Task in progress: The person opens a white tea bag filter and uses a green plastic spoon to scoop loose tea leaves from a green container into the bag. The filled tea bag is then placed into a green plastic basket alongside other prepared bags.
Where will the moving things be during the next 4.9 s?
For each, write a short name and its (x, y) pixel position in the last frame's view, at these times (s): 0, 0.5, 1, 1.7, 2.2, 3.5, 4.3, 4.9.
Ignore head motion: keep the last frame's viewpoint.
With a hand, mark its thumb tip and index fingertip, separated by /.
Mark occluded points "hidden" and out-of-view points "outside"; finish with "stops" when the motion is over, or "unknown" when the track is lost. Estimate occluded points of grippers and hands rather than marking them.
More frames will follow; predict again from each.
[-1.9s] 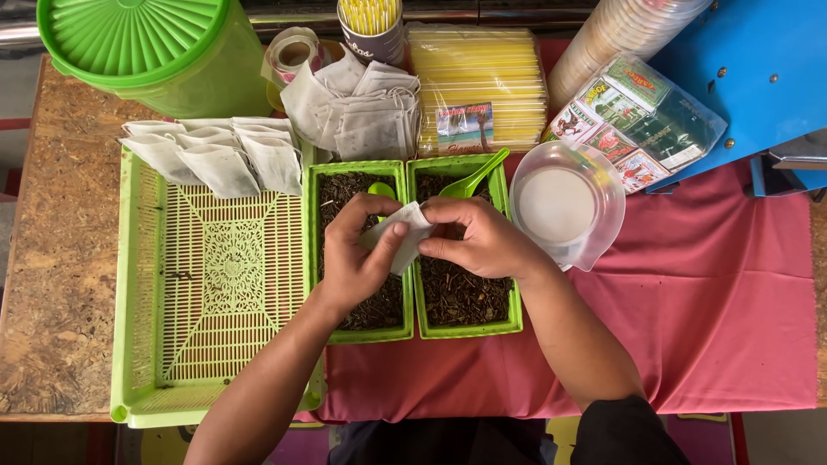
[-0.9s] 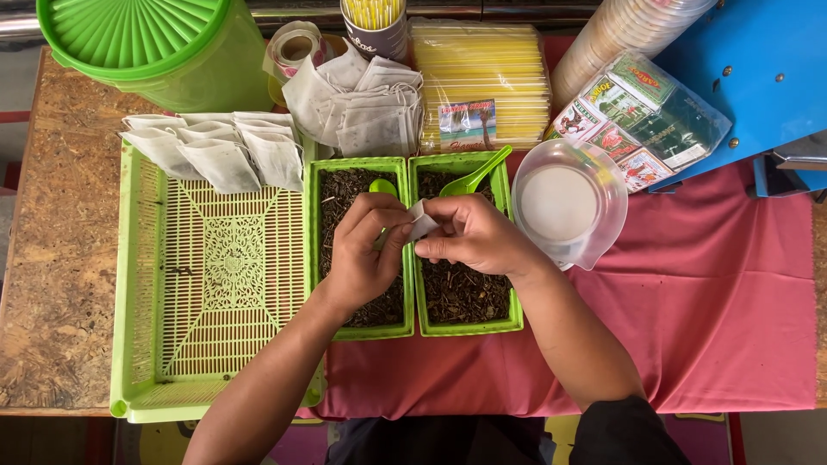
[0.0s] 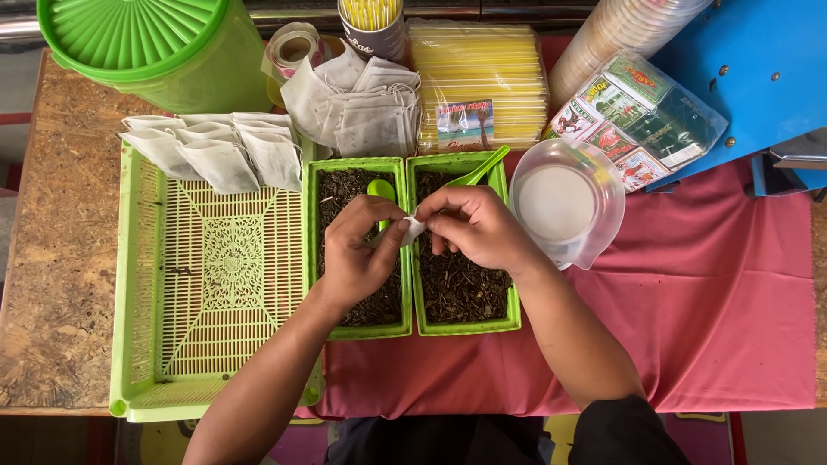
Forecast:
white tea bag filter: (411, 230) (413, 253) (412, 243) (421, 248) (414, 228) (419, 217) (420, 230) (421, 230)
left hand: (403, 216)/(405, 216) (401, 221)/(402, 228) (398, 217)/(399, 223) (407, 222)/(412, 230) (415, 213)/(417, 224) (409, 220)/(409, 224) (425, 234)/(416, 224) (406, 218)/(405, 223)
right hand: (431, 226)/(419, 224) (416, 218)/(412, 217) (418, 223)/(414, 221) (421, 216)/(417, 216) (419, 212)/(415, 210) (414, 224)/(406, 212) (428, 214)/(415, 207) (428, 227)/(421, 214)

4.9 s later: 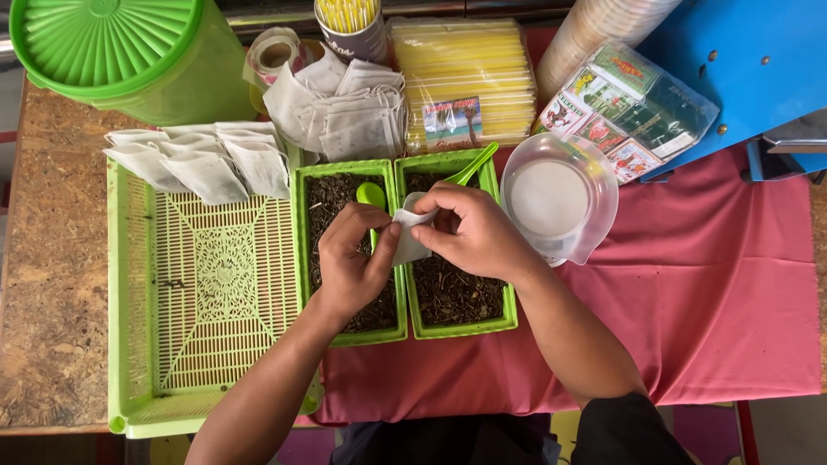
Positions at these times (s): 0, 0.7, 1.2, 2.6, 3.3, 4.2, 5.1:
white tea bag filter: (410, 232) (403, 242) (408, 252) (392, 208) (392, 220) (395, 218) (377, 207)
left hand: (394, 222)/(393, 226) (391, 221)/(391, 221) (402, 229)/(404, 227) (371, 205)/(380, 202) (359, 214)/(385, 180) (372, 212)/(369, 218) (349, 198)/(359, 211)
right hand: (417, 229)/(409, 216) (411, 237)/(395, 217) (410, 238)/(409, 230) (427, 244)/(402, 212) (404, 266)/(379, 231) (411, 263)/(386, 237) (430, 232)/(418, 202)

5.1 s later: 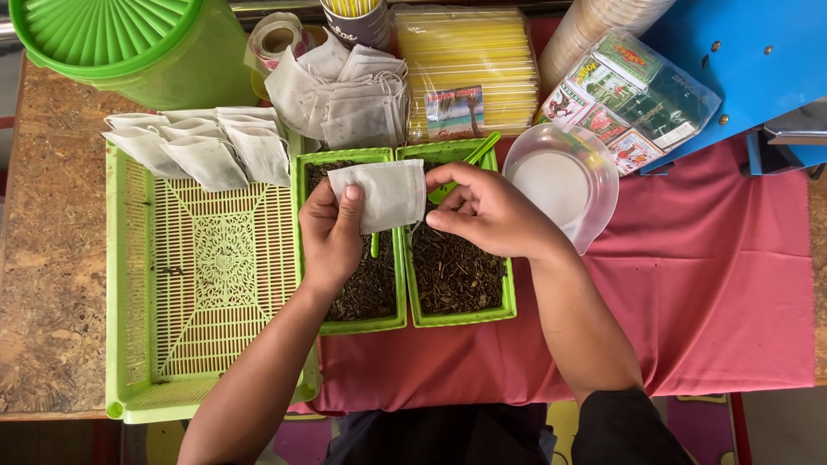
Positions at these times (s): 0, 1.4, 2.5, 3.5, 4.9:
white tea bag filter: (379, 195) (405, 227) (395, 228) (403, 218) (394, 215)
green plastic spoon: (470, 160) (470, 160) (470, 160) (460, 178) (446, 179)
left hand: (351, 186)/(360, 199) (421, 242)/(414, 196) (408, 236)/(399, 212) (405, 230)/(406, 210) (401, 227)/(402, 211)
right hand: (431, 220)/(419, 190) (410, 271)/(410, 253) (414, 232)/(404, 227) (488, 159)/(476, 140) (453, 188)/(436, 173)

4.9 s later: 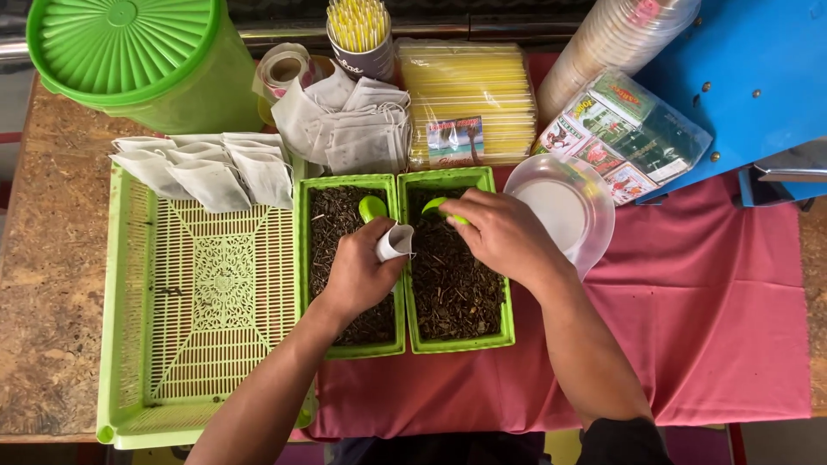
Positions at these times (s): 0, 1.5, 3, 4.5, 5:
green plastic spoon: (446, 209) (459, 204) (466, 206) (486, 187) (482, 194)
right hand: (453, 217)/(436, 202) (464, 208)/(458, 202) (460, 199)/(455, 211) (507, 165)/(493, 171) (505, 169)/(489, 176)

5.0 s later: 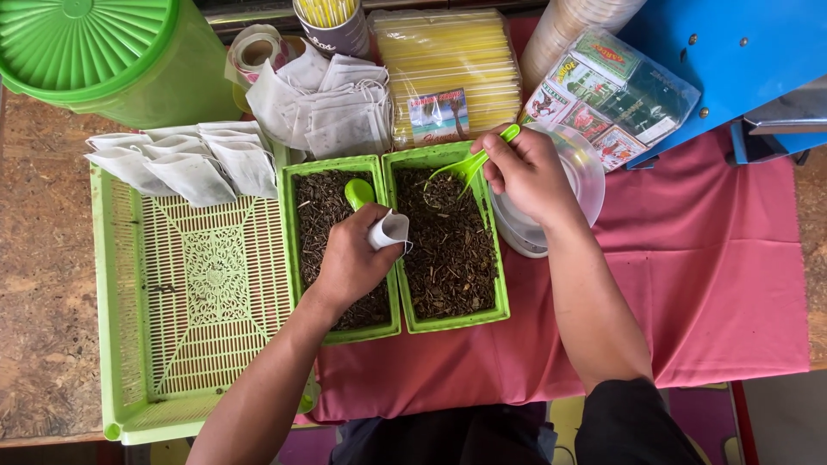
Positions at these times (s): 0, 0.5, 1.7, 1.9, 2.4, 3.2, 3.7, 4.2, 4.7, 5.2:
white tea bag filter: (389, 231) (389, 229) (392, 215) (394, 212) (385, 223) stops
green plastic spoon: (468, 168) (467, 172) (457, 163) (453, 166) (425, 190) (412, 196) (398, 198) (408, 197) (411, 193) (399, 202)
left hand: (394, 243)/(392, 224) (394, 241)/(394, 224) (407, 227)/(384, 202) (415, 225)/(386, 196) (401, 231)/(375, 202) (410, 230)/(375, 198) (411, 228)/(375, 183) (413, 233)/(381, 189) (405, 234)/(386, 197) (408, 229)/(385, 199)
right hand: (489, 140)/(474, 148) (489, 137)/(475, 148) (486, 126)/(470, 138) (479, 131)/(463, 145) (444, 158)/(431, 171) (420, 180)/(410, 184) (398, 189)/(391, 191) (408, 184)/(400, 187) (417, 173)/(408, 178) (409, 185)/(398, 190)

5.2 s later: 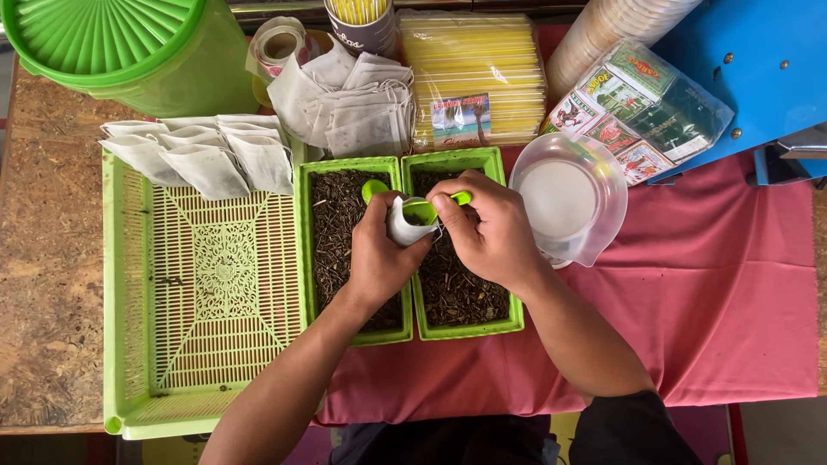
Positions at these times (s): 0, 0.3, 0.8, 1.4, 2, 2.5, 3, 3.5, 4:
green plastic spoon: (426, 209) (431, 208) (426, 208) (426, 208) (462, 193) (443, 228) (435, 226) (430, 244) (462, 192)
left hand: (426, 235)/(404, 203) (422, 234)/(401, 205) (422, 229)/(404, 193) (423, 231)/(402, 192) (427, 232)/(405, 199) (425, 232)/(404, 200) (423, 239)/(401, 181) (418, 239)/(404, 201) (417, 229)/(390, 201)
right hand: (438, 192)/(426, 197) (444, 185)/(431, 194) (442, 194)/(427, 200) (438, 204)/(427, 205) (493, 183)/(473, 181) (431, 231)/(419, 221) (425, 224)/(430, 233) (418, 243)/(421, 246) (463, 183)/(460, 172)

